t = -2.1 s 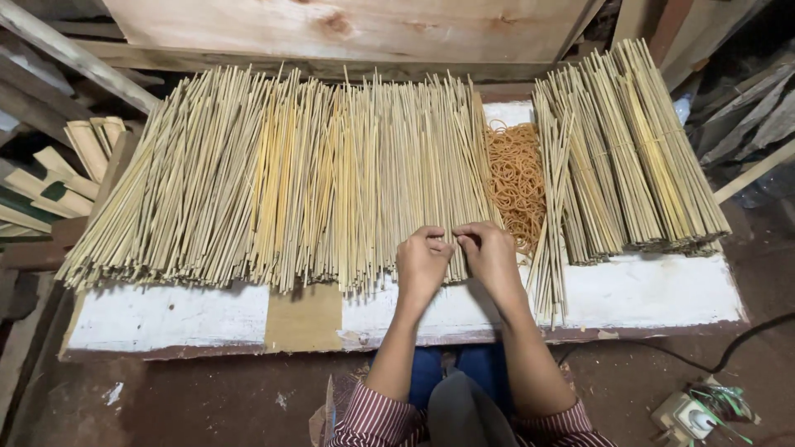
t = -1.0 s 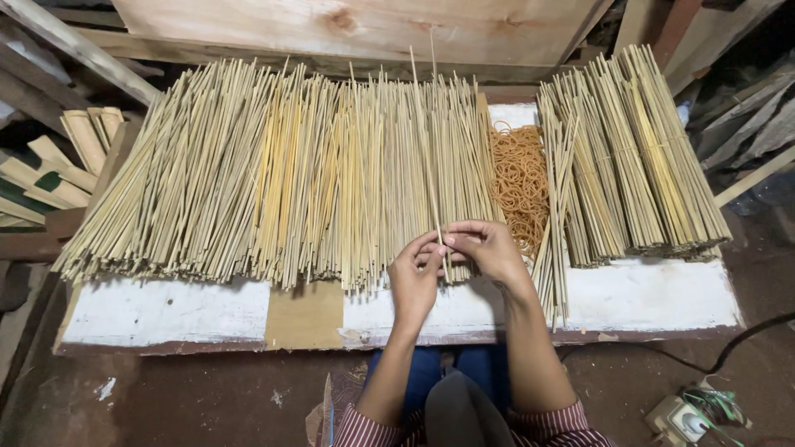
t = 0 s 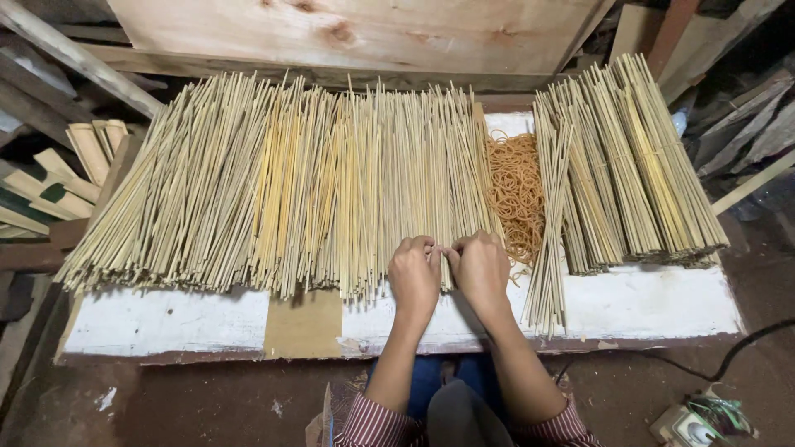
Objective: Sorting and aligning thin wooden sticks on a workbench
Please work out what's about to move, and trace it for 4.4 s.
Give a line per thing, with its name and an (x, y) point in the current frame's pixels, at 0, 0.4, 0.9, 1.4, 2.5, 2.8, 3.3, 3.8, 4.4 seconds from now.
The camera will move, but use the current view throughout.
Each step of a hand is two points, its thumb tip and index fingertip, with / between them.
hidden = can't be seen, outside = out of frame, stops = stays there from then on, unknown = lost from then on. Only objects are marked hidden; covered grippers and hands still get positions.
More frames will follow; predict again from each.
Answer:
pair of thin wooden sticks: hidden hidden hidden hidden hidden hidden (415, 201) (538, 208) hidden
left hand: (438, 253)/(431, 248) (434, 252)/(435, 246) (439, 254)/(435, 252) (438, 247)/(435, 248) (447, 254)/(438, 248) (432, 252)/(426, 242) (426, 255)/(421, 245) (538, 282)/(539, 262) (428, 250)/(425, 240)
right hand: (448, 254)/(455, 253) (451, 250)/(457, 251) (460, 249)/(456, 244) (460, 248)/(457, 241) (463, 260)/(462, 250) (445, 257)/(450, 250) (444, 247)/(439, 244) (533, 263)/(543, 250) (438, 248)/(437, 242)

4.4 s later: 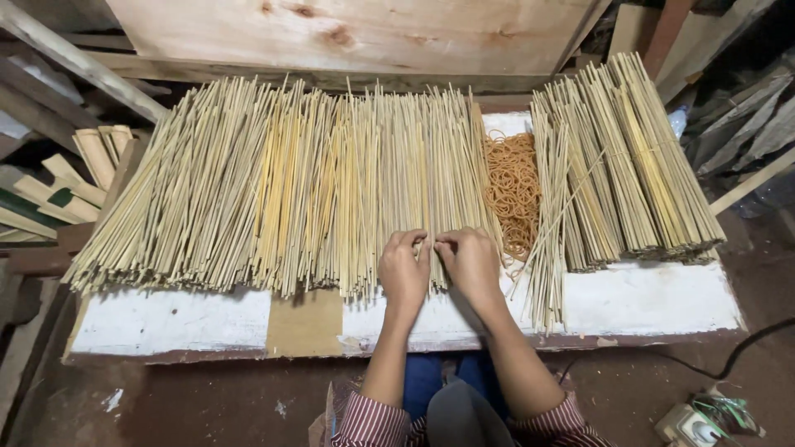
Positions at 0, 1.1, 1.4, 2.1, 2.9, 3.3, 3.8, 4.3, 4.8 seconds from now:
pair of thin wooden sticks: hidden hidden hidden (565, 179) (562, 213) (562, 213) hidden hidden hidden
pair of thin wooden sticks: hidden hidden hidden hidden hidden hidden (428, 163) (545, 216) hidden
left hand: (428, 247)/(425, 237) (425, 247)/(431, 241) (429, 248)/(431, 240) (536, 288)/(536, 251) (430, 247)/(436, 240) (431, 249)/(436, 240) (441, 253)/(442, 240) (507, 268)/(521, 245) (437, 245)/(435, 232)
right hand: (438, 245)/(437, 239) (445, 241)/(448, 231) (446, 242)/(447, 234) (538, 258)/(548, 247) (453, 254)/(458, 239) (452, 249)/(457, 240) (448, 256)/(449, 235) (525, 252)/(542, 231) (444, 253)/(452, 239)

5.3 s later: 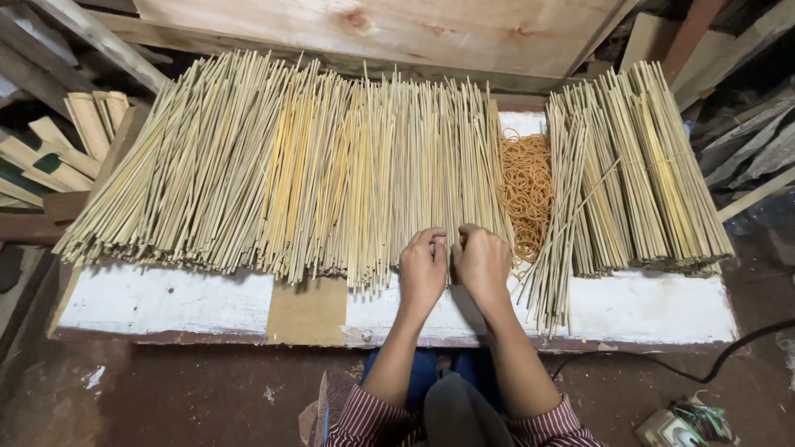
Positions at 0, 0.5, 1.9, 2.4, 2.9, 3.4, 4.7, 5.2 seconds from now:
pair of thin wooden sticks: hidden (447, 187) (442, 172) (571, 198) hidden hidden hidden hidden
left hand: (442, 243)/(446, 234) (436, 242)/(442, 234) (437, 248)/(437, 236) (553, 299)/(549, 252) (442, 249)/(435, 238) (435, 250)/(430, 238) (422, 234)/(421, 232) (408, 238)/(402, 240)
right hand: (458, 249)/(460, 235) (453, 243)/(451, 236) (446, 246)/(447, 232) (549, 266)/(561, 256) (446, 238)/(444, 230) (443, 232)/(441, 226) (475, 244)/(480, 235) (423, 233)/(422, 224)

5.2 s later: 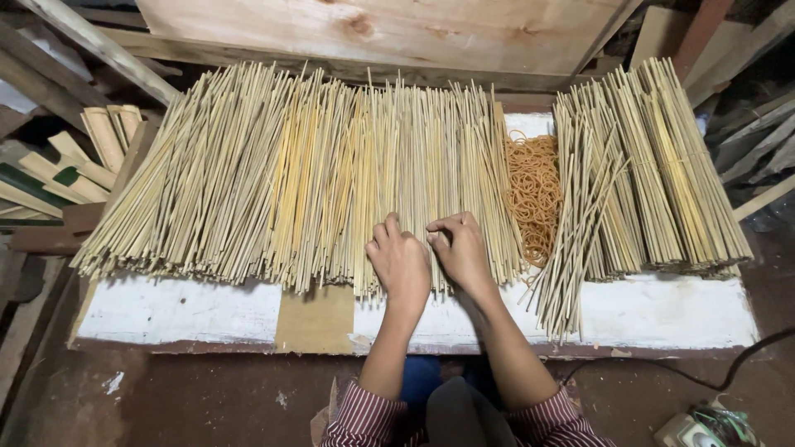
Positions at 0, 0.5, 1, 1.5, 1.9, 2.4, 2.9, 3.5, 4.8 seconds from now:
pair of thin wooden sticks: hidden hidden (418, 181) (453, 164) (582, 197) hidden hidden hidden hidden
thin wooden stick: hidden hidden (391, 169) (395, 170) (395, 170) (393, 163) (442, 136) hidden hidden
left hand: (416, 244)/(410, 246) (404, 245)/(403, 242) (414, 245)/(414, 231) (432, 249)/(431, 233) (552, 304)/(551, 277) (412, 235)/(410, 227) (432, 245)/(430, 229) (448, 249)/(450, 239) (460, 253)/(460, 242)
right hand: (430, 238)/(429, 229) (422, 238)/(426, 228) (424, 235)/(427, 224) (438, 233)/(441, 223) (551, 268)/(562, 262) (415, 229)/(418, 207) (430, 226)/(433, 212) (499, 241)/(506, 232) (501, 243)/(502, 234)

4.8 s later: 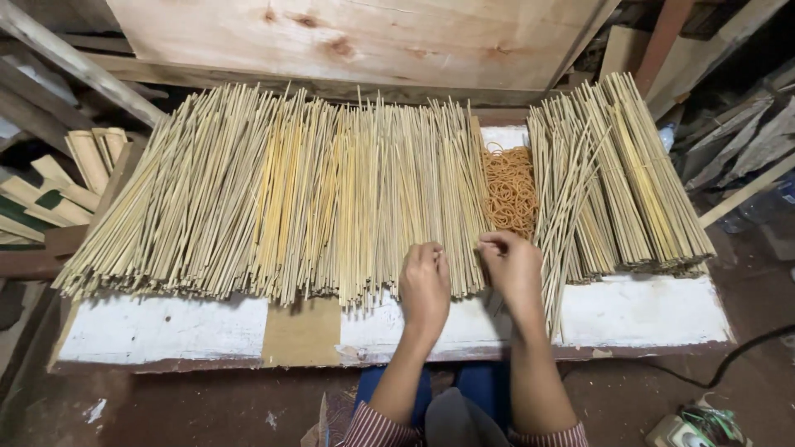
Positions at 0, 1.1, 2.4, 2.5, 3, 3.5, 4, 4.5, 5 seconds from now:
pair of thin wooden sticks: hidden hidden (377, 176) (395, 159) (553, 218) hidden hidden hidden hidden
pair of thin wooden sticks: hidden hidden hidden hidden hidden hidden (410, 182) (541, 218) hidden
left hand: (439, 260)/(439, 249) (504, 281)/(505, 258) (378, 259)/(377, 247) (401, 263)/(399, 249) (501, 273)/(493, 259) (380, 258)/(378, 260) (405, 252)/(404, 248) (520, 286)/(518, 257) (380, 253)/(381, 245)
right hand: (478, 249)/(479, 241) (531, 269)/(545, 258) (388, 230)/(393, 220) (399, 239)/(392, 234) (528, 264)/(548, 256) (394, 246)/(394, 236) (412, 247)/(410, 237) (539, 271)/(560, 260) (392, 242)/(402, 233)

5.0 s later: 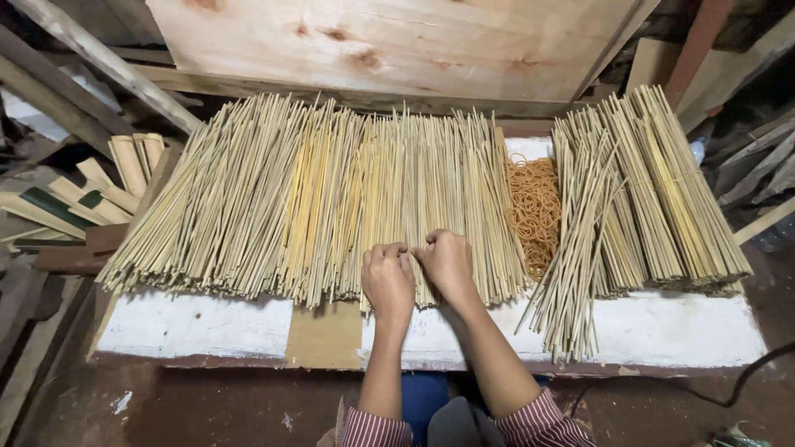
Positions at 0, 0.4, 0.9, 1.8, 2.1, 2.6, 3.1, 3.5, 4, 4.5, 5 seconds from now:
pair of thin wooden sticks: hidden (419, 205) (524, 194) hidden hidden hidden hidden hidden hidden hidden hidden
pair of thin wooden sticks: hidden hidden hidden hidden (411, 203) (426, 189) (567, 225) hidden hidden hidden hidden
pair of thin wooden sticks: hidden hidden hidden hidden hidden hidden hidden hidden hidden (420, 204) (580, 229)
left hand: (404, 261)/(405, 253) (409, 258)/(411, 251) (502, 276)/(506, 261) (409, 256)/(408, 246) (407, 257)/(406, 244) (420, 259)/(409, 244) (550, 297)/(554, 275) (462, 259)/(462, 249) (414, 261)/(410, 248) (414, 261)/(418, 253) (555, 312)/(566, 298)
right hand: (416, 251)/(426, 242) (420, 258)/(424, 247) (501, 265)/(510, 243) (422, 244)/(422, 239) (418, 249)/(421, 238) (425, 244)/(429, 236) (548, 272)/(556, 262) (497, 256)/(499, 247) (424, 255)/(427, 246) (423, 256)/(424, 249) (567, 275)/(572, 265)

